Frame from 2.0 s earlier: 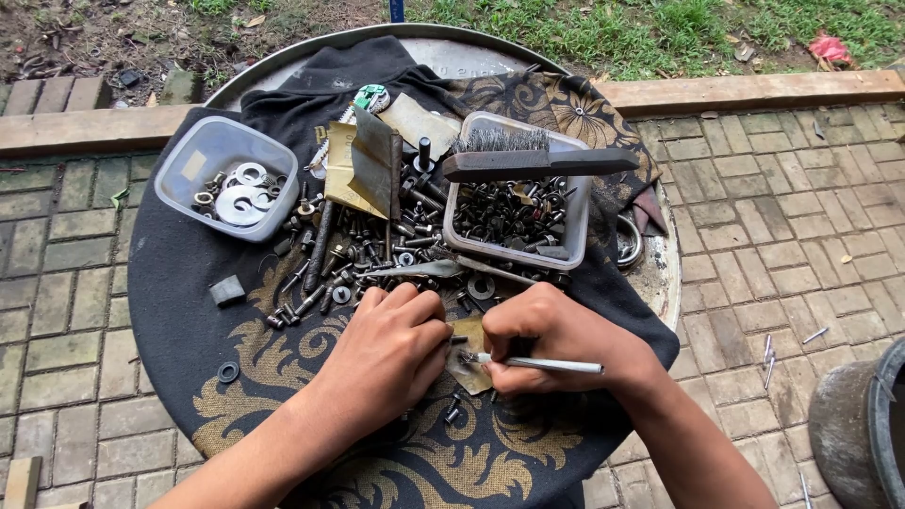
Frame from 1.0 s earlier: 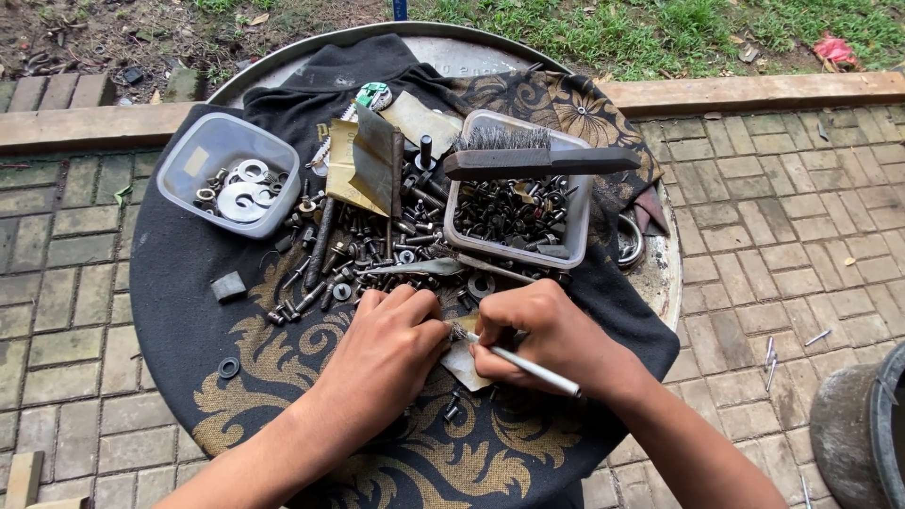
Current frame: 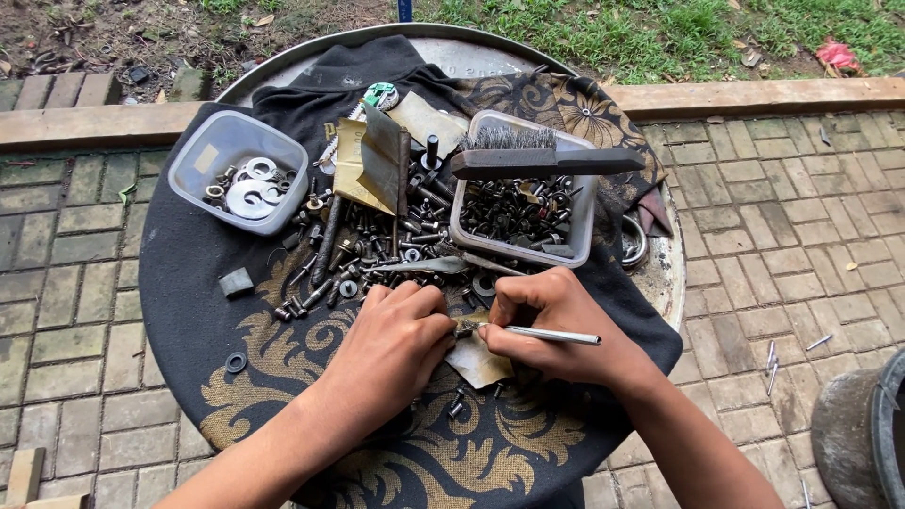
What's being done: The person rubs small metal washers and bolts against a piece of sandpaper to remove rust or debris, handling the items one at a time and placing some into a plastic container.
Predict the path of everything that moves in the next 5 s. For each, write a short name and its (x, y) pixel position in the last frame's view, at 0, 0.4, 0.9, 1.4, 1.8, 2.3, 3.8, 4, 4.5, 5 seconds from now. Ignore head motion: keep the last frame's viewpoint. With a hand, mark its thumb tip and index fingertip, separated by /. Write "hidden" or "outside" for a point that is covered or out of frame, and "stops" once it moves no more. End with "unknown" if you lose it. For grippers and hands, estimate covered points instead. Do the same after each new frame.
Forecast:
small silver-handled wire brush: (530, 332) (533, 340) (538, 346) (548, 339) (592, 389) (539, 416) (561, 429) (565, 425) (569, 416) (570, 406)
left hand: (456, 337)/(437, 343) (447, 348)/(450, 333) (465, 347)/(437, 343) (454, 344)/(441, 333) (483, 352)/(460, 360) (466, 370)/(448, 399) (472, 383)/(449, 399) (473, 374)/(447, 390) stops
right hand: (487, 333)/(506, 341) (490, 346)/(511, 346) (488, 346)/(513, 345) (489, 337)/(517, 339) (517, 364)/(551, 375) (505, 397)/(567, 408) (499, 403)/(536, 409) (500, 399)/(541, 402) (501, 396)/(533, 402) (500, 391)/(534, 396)

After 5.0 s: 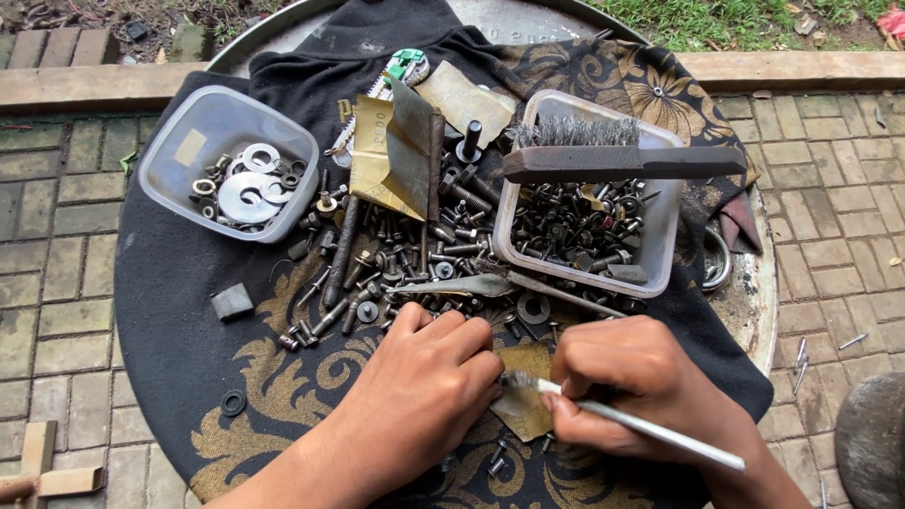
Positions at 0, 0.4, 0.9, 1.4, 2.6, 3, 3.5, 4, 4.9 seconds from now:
small silver-handled wire brush: (622, 418) (617, 423) (611, 420) (611, 421) (613, 425) (619, 418) (611, 409) (616, 416) (602, 416)
left hand: (503, 373)/(473, 386) (493, 397)/(472, 386) (500, 383)/(469, 385) (487, 385)/(484, 379) (492, 385)/(508, 359) (494, 387)/(515, 349) (489, 387)/(516, 346) (491, 388)/(515, 347) (494, 392)/(487, 376)

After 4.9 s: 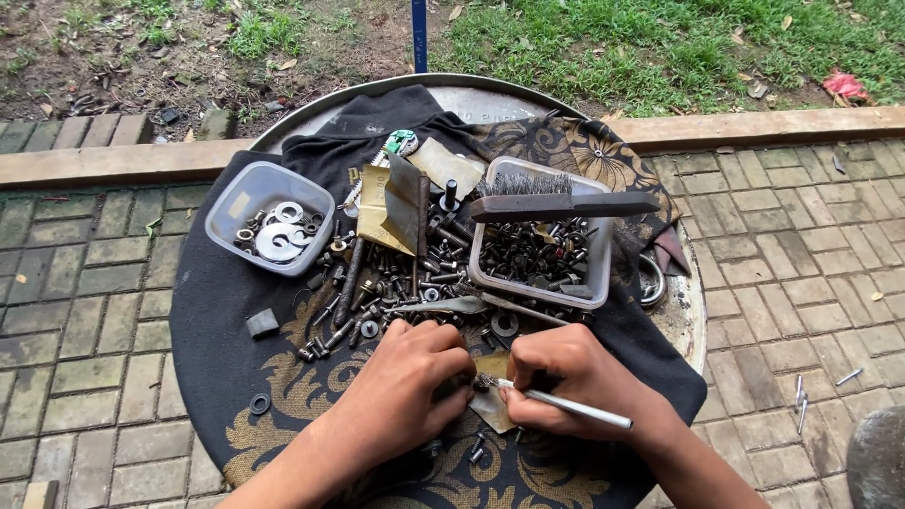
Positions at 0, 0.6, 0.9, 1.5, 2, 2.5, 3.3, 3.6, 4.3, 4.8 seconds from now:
small silver-handled wire brush: (554, 402) (556, 416) (555, 407) (555, 413) (551, 412) (553, 415) (550, 409) (551, 398) (554, 408) (550, 383)
right hand: (504, 390)/(531, 391) (504, 404)/(543, 402) (507, 393)/(534, 396) (503, 400)/(541, 398) (498, 393)/(521, 396) (497, 407)/(534, 405) (495, 396)/(523, 398) (497, 389)/(528, 390) (506, 385)/(533, 384) (502, 363)/(520, 364)

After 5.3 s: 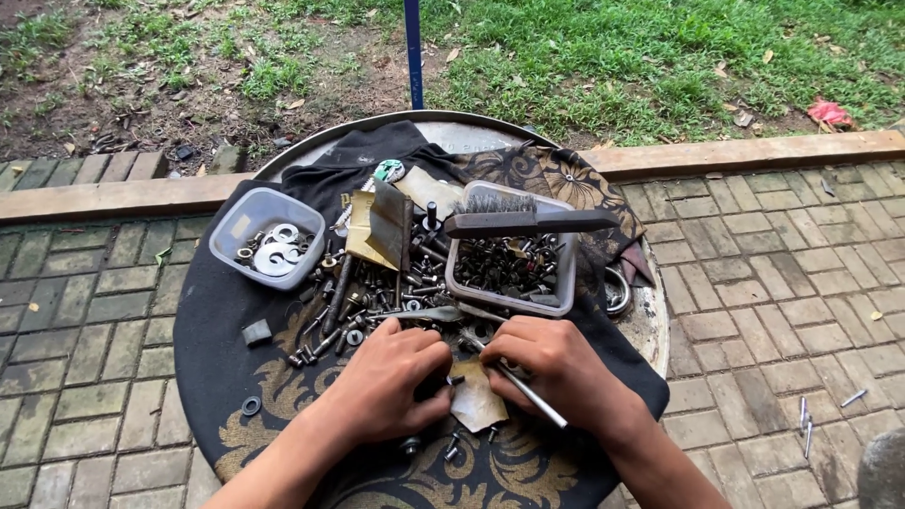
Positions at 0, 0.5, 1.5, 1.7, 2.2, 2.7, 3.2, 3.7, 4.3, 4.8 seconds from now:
small silver-handled wire brush: (516, 382) (517, 396) (527, 404) (530, 397) (526, 397) (523, 384) (522, 383) (524, 381) (527, 382) (533, 379)
large dark-handled wire brush: (529, 222) (529, 222) (529, 222) (529, 222) (529, 222) (529, 222) (529, 222) (525, 268) (458, 340) (453, 336)
left hand: (451, 393)/(435, 377) (448, 389)/(437, 373) (453, 392)/(437, 377) (456, 389)/(437, 377) (452, 385)/(438, 374) (453, 389)/(439, 374) (469, 251)/(465, 205) (446, 270)/(457, 254) (442, 382)/(434, 365) (397, 365)/(428, 345)
right hand: (484, 373)/(488, 365) (484, 385)/(496, 383) (491, 393)/(512, 396) (496, 384)/(512, 385) (487, 383)/(507, 387) (497, 369)/(514, 371) (491, 364)/(510, 372) (493, 364)/(510, 370) (489, 359)/(514, 367) (496, 364)/(516, 371)

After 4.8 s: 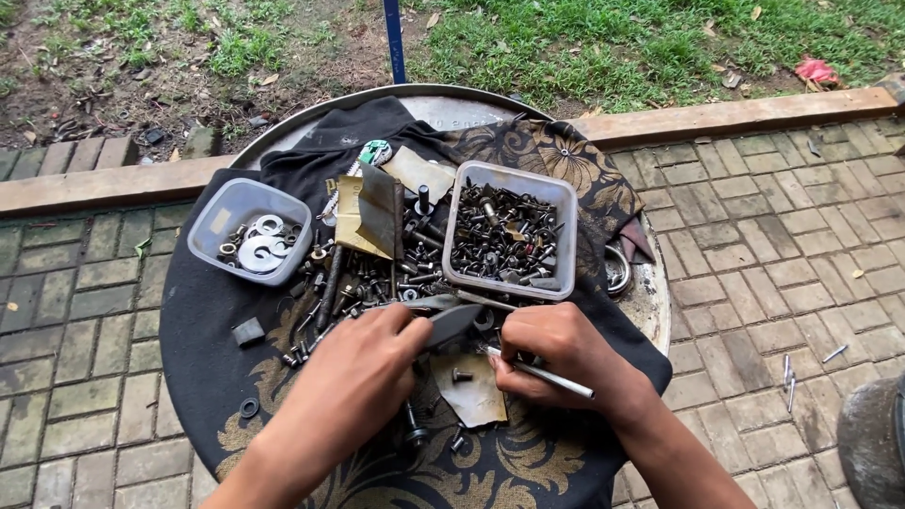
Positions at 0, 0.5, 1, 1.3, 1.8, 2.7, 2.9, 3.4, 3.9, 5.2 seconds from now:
large dark-handled wire brush: (447, 325) (317, 373) (264, 358) (264, 358) (264, 358) hidden hidden hidden hidden hidden
small dark metal bolt: (462, 376) (462, 376) (460, 375) (464, 366) (469, 359) (470, 354) (468, 351) (463, 350) (467, 348) (471, 340)
left hand: (389, 360)/(420, 336) (324, 382)/(335, 383) (428, 371)/(430, 379) (441, 371)/(435, 372) (456, 374)/(442, 370) (465, 365)/(444, 365) (456, 358)/(442, 362) (457, 354)/(438, 355) (459, 355)/(444, 353) (427, 269)/(402, 208)

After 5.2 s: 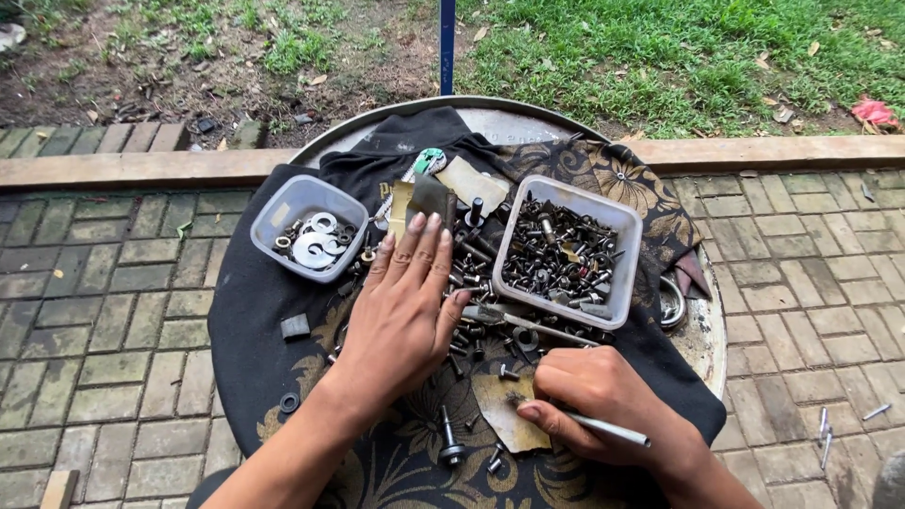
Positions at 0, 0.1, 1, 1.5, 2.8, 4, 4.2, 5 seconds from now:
small silver-handled wire brush: (583, 420) (582, 419) (550, 413) (562, 393) (586, 410) (580, 405) stops
left hand: (469, 296)/(449, 231) (467, 296)/(444, 232) (457, 291)/(458, 239) (456, 293)/(460, 244) (494, 379)/(489, 375) (490, 377)/(499, 366) (489, 376)/(507, 360) (494, 378)/(499, 364)
right hand: (521, 407)/(558, 408) (522, 406)/(556, 408) (481, 425)/(498, 413) (508, 404)/(515, 397) (536, 394)/(553, 399) (534, 387)/(553, 391) (533, 387)/(550, 391) (523, 383)/(552, 393)

